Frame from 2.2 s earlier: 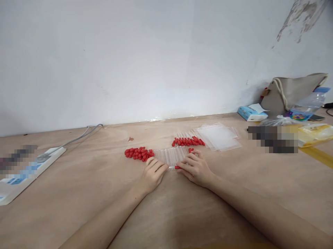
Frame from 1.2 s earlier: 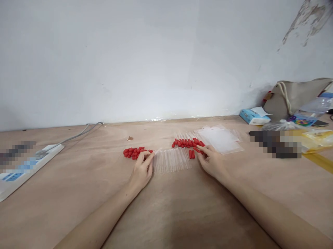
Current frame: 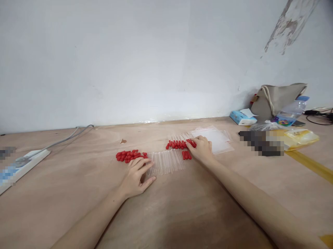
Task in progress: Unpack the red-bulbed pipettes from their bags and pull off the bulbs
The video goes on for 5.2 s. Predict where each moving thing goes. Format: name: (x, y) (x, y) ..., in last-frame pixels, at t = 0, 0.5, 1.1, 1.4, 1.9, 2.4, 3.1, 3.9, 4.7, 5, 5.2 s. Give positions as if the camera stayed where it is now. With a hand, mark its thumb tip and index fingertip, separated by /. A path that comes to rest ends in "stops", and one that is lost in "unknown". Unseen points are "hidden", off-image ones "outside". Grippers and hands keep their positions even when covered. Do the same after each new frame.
red rubber bulb: (192, 143) (189, 139) (172, 169) (173, 171) (173, 181) (193, 149) (191, 153) hidden hidden hidden (191, 154)
clear pipette tube: (186, 137) (182, 135) (164, 171) (166, 172) (167, 181) (148, 154) (152, 165) (151, 163) hidden hidden hidden
red rubber bulb: hidden hidden hidden hidden hidden hidden hidden (186, 144) (173, 168) (175, 171) (174, 177)
clear pipette tube: hidden hidden hidden hidden hidden hidden hidden (183, 137) (164, 170) (167, 172) (167, 177)
left hand: (153, 176)/(156, 164) (153, 174)/(157, 164) (160, 172)/(165, 167) (163, 173)/(168, 169) (164, 179)/(167, 179) (144, 162)/(149, 151) (156, 165)/(157, 162) (152, 167)/(154, 163) (160, 171)/(164, 169) (164, 174)/(166, 171) (163, 177)/(165, 176)
right hand: (189, 142)/(189, 141) (193, 141)/(189, 139) (180, 169)/(175, 168) (175, 172)/(173, 170) (181, 179)/(175, 181) (196, 153)/(191, 149) (192, 153)/(190, 153) (183, 144)/(184, 145) (180, 170)/(174, 167) (175, 173)/(173, 170) (177, 177)/(174, 176)

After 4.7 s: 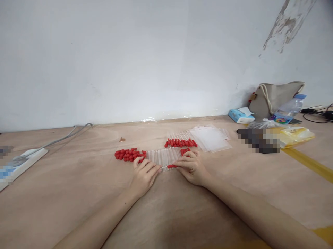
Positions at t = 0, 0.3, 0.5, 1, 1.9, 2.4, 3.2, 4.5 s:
red rubber bulb: (172, 166) (173, 169) (173, 175) (192, 145) (191, 151) stops
clear pipette tube: (163, 168) (166, 170) (166, 175) (149, 154) (150, 164) (150, 162) hidden hidden
red rubber bulb: hidden hidden hidden hidden hidden (194, 143) (178, 156) (186, 154)
clear pipette tube: hidden hidden hidden hidden hidden (188, 137) (168, 154) (152, 158)
left hand: (159, 169)/(162, 167) (162, 172)/(164, 169) (162, 175)/(164, 174) (140, 165)/(146, 156) (154, 165)/(156, 160) (150, 163)/(153, 157) (152, 165)/(154, 155) (144, 166)/(151, 157)
right hand: (178, 167)/(173, 164) (174, 170)/(172, 168) (175, 175)/(172, 174) (194, 151)/(190, 145) (190, 151)/(191, 151) (192, 145)/(193, 143) (185, 157)/(181, 156) (189, 154)/(185, 152)

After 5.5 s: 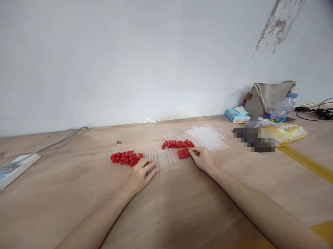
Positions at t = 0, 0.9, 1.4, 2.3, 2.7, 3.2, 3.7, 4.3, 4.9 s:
red rubber bulb: hidden (177, 148) (168, 168) (169, 176) (175, 170) (195, 145) (190, 150) (192, 151) hidden
clear pipette tube: hidden (169, 144) (160, 170) (163, 177) (158, 172) (150, 153) (151, 165) (148, 165) hidden
red rubber bulb: hidden hidden hidden hidden hidden hidden hidden (188, 143) (180, 156)
clear pipette tube: hidden hidden hidden hidden hidden hidden hidden (183, 137) (169, 155)
left hand: (156, 169)/(158, 163) (150, 166)/(152, 157) (157, 171)/(161, 168) (157, 176)/(162, 175) (151, 174)/(156, 171) (146, 159)/(150, 154) (156, 167)/(159, 161) (159, 173)/(157, 160) (156, 168)/(151, 154)
right hand: (191, 150)/(188, 151) (183, 149)/(180, 149) (173, 169)/(170, 166) (174, 176)/(171, 176) (178, 170)/(175, 170) (195, 146)/(195, 143) (190, 148)/(190, 151) (187, 140)/(190, 144) (181, 157)/(181, 157)

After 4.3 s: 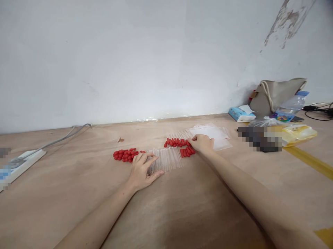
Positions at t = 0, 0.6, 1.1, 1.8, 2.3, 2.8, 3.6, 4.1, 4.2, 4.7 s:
red rubber bulb: (190, 142) (183, 155) (173, 172) (180, 169) (196, 145) (196, 148) (195, 148) hidden hidden hidden
clear pipette tube: (185, 136) (172, 153) (166, 172) (161, 171) (151, 151) (156, 162) (153, 163) hidden hidden hidden
left hand: (161, 171)/(159, 158) (158, 166)/(154, 152) (163, 173)/(166, 171) (154, 173)/(158, 172) (147, 159)/(152, 152) (159, 160)/(162, 157) (166, 170)/(163, 160) (168, 173)/(164, 157) (168, 173)/(163, 154) (159, 161)/(158, 151)
right hand: (189, 139)/(192, 143) (183, 155)/(183, 155) (177, 171)/(175, 169) (185, 170)/(181, 170) (196, 148)/(195, 143) (196, 149)/(196, 149) (197, 147)/(197, 148) (180, 144)/(180, 144) (180, 143)/(180, 144) (189, 142)/(187, 140)

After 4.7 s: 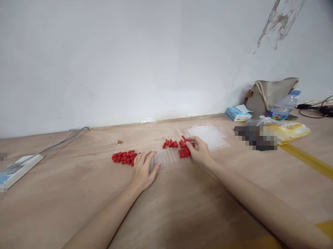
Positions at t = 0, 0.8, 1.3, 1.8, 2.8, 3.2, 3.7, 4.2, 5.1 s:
red rubber bulb: (185, 139) (171, 170) (170, 176) (172, 177) (197, 146) (195, 148) (194, 148) hidden hidden
clear pipette tube: (179, 132) (162, 172) (164, 177) (165, 177) (149, 160) (150, 165) (148, 164) hidden hidden
red rubber bulb: hidden hidden hidden hidden hidden hidden hidden (183, 143) (172, 169)
clear pipette tube: hidden hidden hidden hidden hidden hidden hidden (178, 137) (164, 171)
left hand: (158, 163)/(156, 152) (160, 174)/(162, 173) (160, 176)/(161, 177) (160, 177)/(161, 178) (148, 162)/(151, 161) (157, 168)/(156, 161) (148, 165)/(150, 159) (148, 165)/(150, 159) (160, 173)/(164, 169)
right hand: (188, 143)/(186, 141) (176, 174)/(172, 169) (175, 176)/(173, 177) (177, 177)/(173, 177) (196, 146)/(197, 147) (195, 148)/(196, 148) (197, 143)/(195, 143) (183, 143)/(184, 147) (177, 168)/(175, 165)

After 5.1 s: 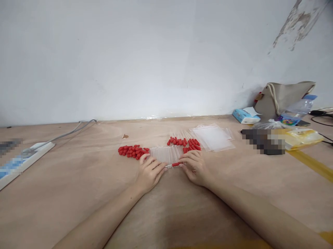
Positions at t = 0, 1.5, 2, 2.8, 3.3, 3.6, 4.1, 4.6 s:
red rubber bulb: (176, 165) (196, 152) (196, 149) hidden hidden hidden hidden hidden
clear pipette tube: (168, 167) (149, 156) (149, 158) (148, 159) hidden hidden hidden hidden
red rubber bulb: hidden hidden hidden hidden (176, 140) (182, 137) (177, 165) (176, 168)
clear pipette tube: hidden hidden hidden hidden (174, 135) (175, 133) (168, 167) (171, 168)
left hand: (164, 168)/(168, 164) (148, 157)/(152, 156) (155, 165)/(155, 154) (155, 172)/(153, 156) (151, 164)/(152, 156) (150, 162)/(151, 152) (164, 170)/(167, 166) (167, 170)/(170, 167)
right hand: (181, 165)/(179, 162) (197, 154)/(195, 151) (196, 149)/(198, 148) (187, 140)/(188, 142) (175, 139)/(176, 143) (186, 139)/(183, 139) (184, 165)/(180, 164) (180, 168)/(176, 165)

